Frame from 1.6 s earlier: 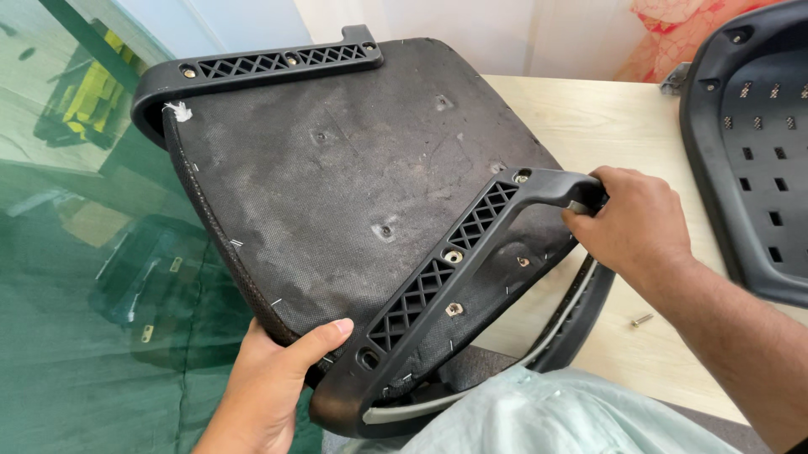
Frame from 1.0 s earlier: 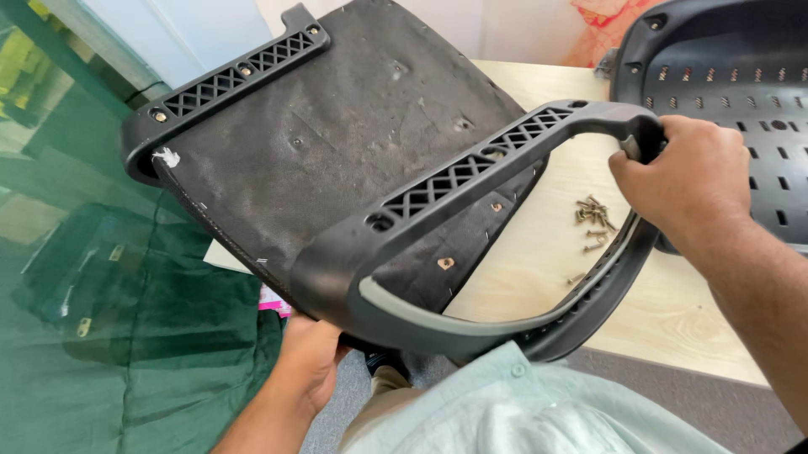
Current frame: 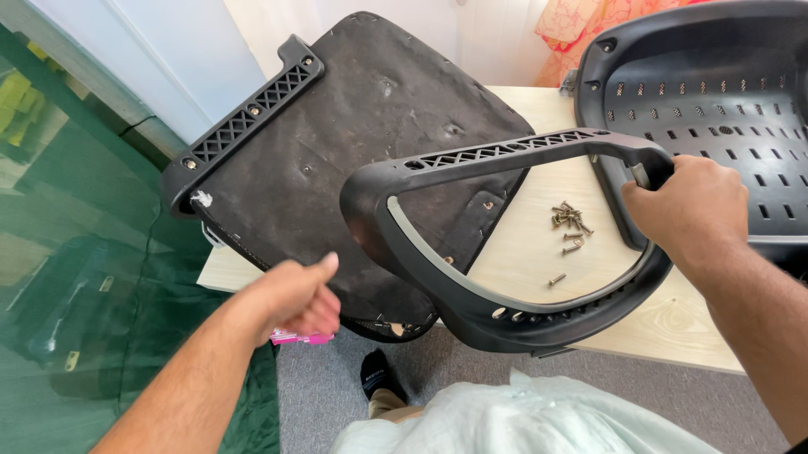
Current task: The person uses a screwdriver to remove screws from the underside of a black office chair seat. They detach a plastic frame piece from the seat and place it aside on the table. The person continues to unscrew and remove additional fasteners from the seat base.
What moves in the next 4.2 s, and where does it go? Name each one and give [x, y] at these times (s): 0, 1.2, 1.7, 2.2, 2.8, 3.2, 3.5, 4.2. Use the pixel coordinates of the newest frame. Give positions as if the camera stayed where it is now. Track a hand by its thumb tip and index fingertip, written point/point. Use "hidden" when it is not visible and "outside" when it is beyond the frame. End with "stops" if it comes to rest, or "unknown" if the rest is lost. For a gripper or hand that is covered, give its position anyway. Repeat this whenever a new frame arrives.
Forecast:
black loop armrest with grey trim: [511, 242] [499, 266] [498, 260] [505, 255] [507, 251] [508, 251] [506, 252] [503, 257]
black-handled screwdriver: hidden [546, 241] [504, 246] [518, 243] stops
left hand: [327, 251]/[330, 308] [410, 248]/[416, 234] [418, 253]/[420, 230] [433, 257]/[427, 229] [432, 259]/[430, 226] [432, 259]/[430, 225] [428, 254]/[431, 229] [428, 250]/[428, 223]
right hand: [632, 189]/[655, 196] [495, 261]/[507, 240] [471, 296]/[471, 276] [540, 208]/[528, 208] [573, 143]/[518, 149] [552, 164]/[533, 160] [544, 188]/[519, 178] [512, 158]/[530, 154]

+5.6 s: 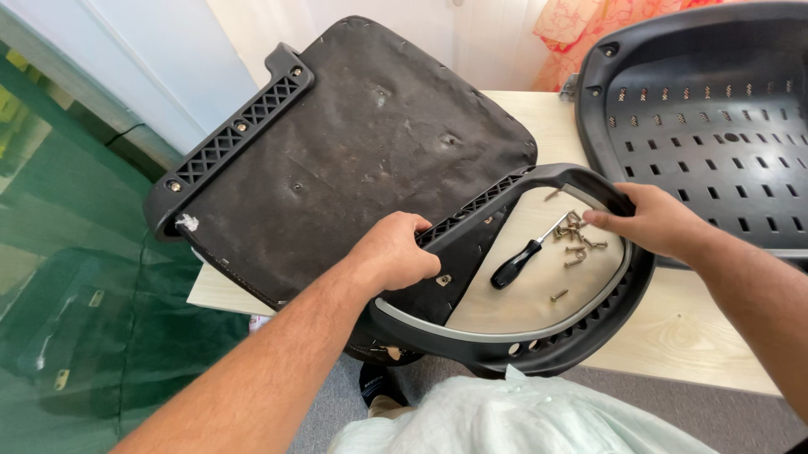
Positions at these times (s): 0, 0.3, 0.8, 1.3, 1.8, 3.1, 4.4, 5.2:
black padded chair seat with attached armrest: [353, 174] [353, 174] [353, 174] [353, 174] [353, 174] [353, 174] [353, 178] [354, 212]
black loop armrest with grey trim: [511, 271] [515, 269] [588, 220] [755, 171] [755, 163] [716, 159] stops
left hand: [426, 269]/[435, 244] [443, 254]/[434, 225] [447, 176]/[437, 183] [473, 238]/[466, 243] [475, 241]/[470, 245] [451, 247]/[447, 247] [212, 150]/[207, 171] [216, 205]/[237, 209]
right hand: [589, 208]/[598, 211] [607, 221]/[621, 218] [704, 230]/[714, 271] [806, 229]/[787, 257] outside/[755, 234] [611, 265]/[612, 266] [410, 307]/[394, 330] [460, 321]/[456, 326]

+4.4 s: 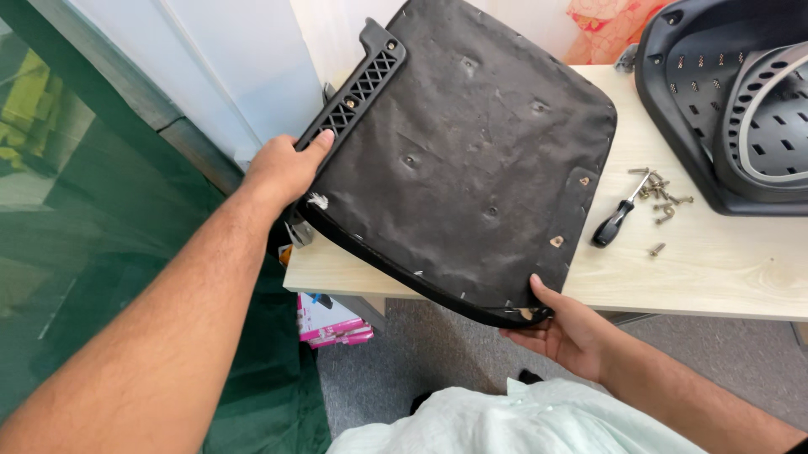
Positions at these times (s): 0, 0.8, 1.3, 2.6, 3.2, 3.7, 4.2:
black padded chair seat with attached armrest: [461, 158] [463, 188] [479, 198] [557, 223] [536, 211] [510, 185] [493, 175]
left hand: [331, 136]/[313, 161] [361, 184]/[366, 191] [385, 205]/[376, 205] [580, 324]/[569, 329] [575, 306]/[563, 305] [568, 277]/[551, 284] [575, 257]/[557, 270]
right hand: [535, 276]/[513, 304] [604, 279]/[581, 290] [555, 284]/[530, 301] [664, 230]/[646, 240] [635, 264]/[656, 216] [622, 225]/[627, 170] [607, 204]/[606, 166]

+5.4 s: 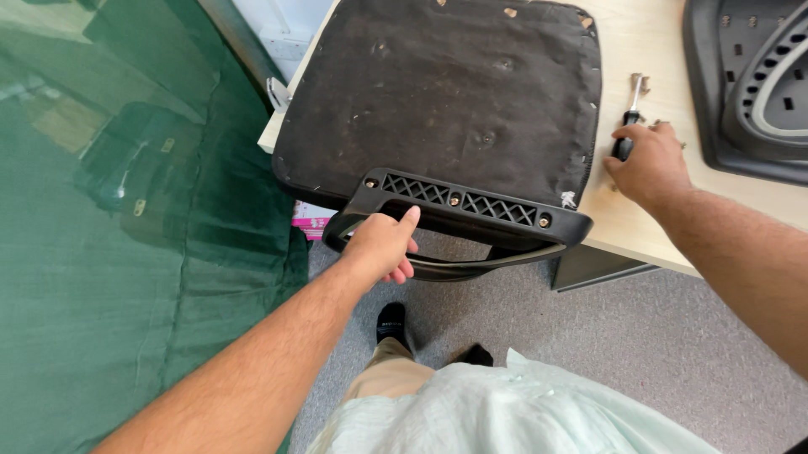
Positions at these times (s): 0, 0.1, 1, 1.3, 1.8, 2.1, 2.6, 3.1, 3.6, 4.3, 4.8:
black padded chair seat with attached armrest: [444, 103] [444, 103] [319, 90] [292, 63] [259, 47] [235, 80] stops
black-handled screwdriver: [629, 126] [631, 124] [729, 110] [621, 105] [383, 150] [357, 153] [342, 157] [308, 140] [297, 141] [274, 143] [285, 147]
left hand: [412, 208]/[409, 248] [403, 210]/[399, 246] [358, 230]/[342, 209] [365, 234]/[354, 194] [350, 224]/[346, 184] [344, 226]/[312, 235] [340, 209]/[335, 230] [354, 208]/[324, 211] [354, 216]/[326, 211] [330, 227]/[320, 236] [322, 179]/[343, 148]
right hand: [603, 163]/[616, 137] [604, 164]/[619, 137] [776, 146]/[789, 123] [718, 123]/[702, 114] [436, 146]/[439, 138] [398, 152]/[404, 143] [377, 160]/[387, 143] [334, 139]/[342, 104] [315, 139]/[337, 105] [315, 143]/[293, 117] [306, 160]/[292, 122]

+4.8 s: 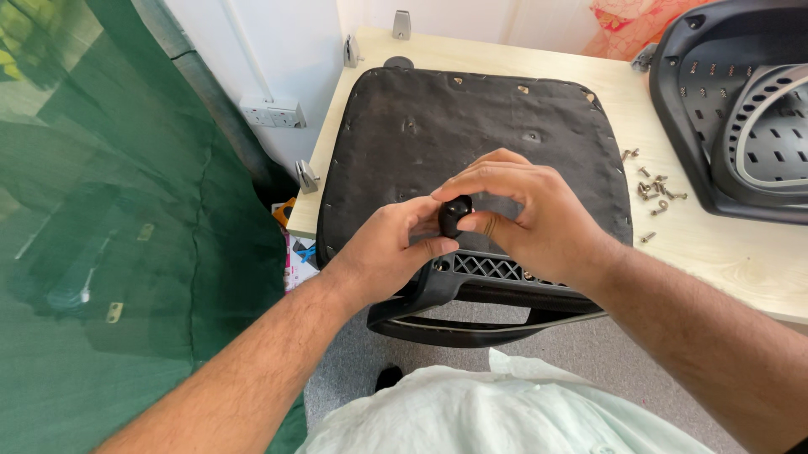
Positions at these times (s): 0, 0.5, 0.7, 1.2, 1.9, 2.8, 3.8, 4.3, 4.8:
black-handled screwdriver: [452, 221] [452, 201] [450, 202] [456, 199] [453, 189] [449, 192] [453, 192] stops
left hand: [457, 244]/[465, 211] [465, 231]/[456, 202] [462, 232]/[464, 204] [454, 227]/[456, 201] [453, 216]/[452, 187] [455, 217]/[457, 186] [462, 208]/[459, 176] [462, 212]/[463, 178] [466, 218]/[461, 181]
right hand: [456, 229]/[442, 194] [447, 191]/[439, 164] [449, 189]/[437, 163] [456, 183]/[443, 157] [449, 179]/[448, 145] [451, 184]/[449, 149] [458, 184]/[455, 152] [456, 185]/[454, 155] [453, 189]/[456, 158]

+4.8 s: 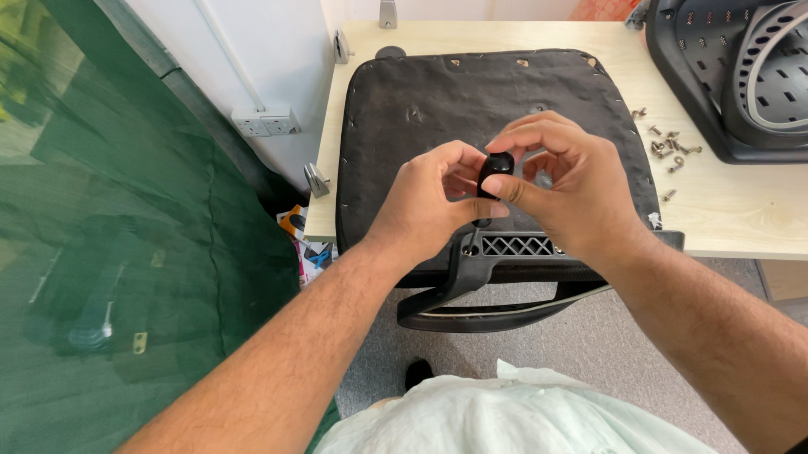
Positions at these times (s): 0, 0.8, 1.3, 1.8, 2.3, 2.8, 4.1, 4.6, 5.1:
left hand: [504, 210]/[493, 174] [501, 207]/[503, 160] [497, 210]/[497, 169] [493, 206]/[494, 169] [493, 208]/[494, 166] [494, 200]/[493, 166] [502, 201]/[484, 164] stops
right hand: [490, 183]/[490, 151] [504, 178]/[500, 140] [499, 179]/[494, 138] [498, 174]/[491, 137] [494, 179]/[492, 133] [497, 177]/[488, 133] [483, 166]/[488, 144] [483, 170]/[484, 141] [479, 175]/[482, 139]

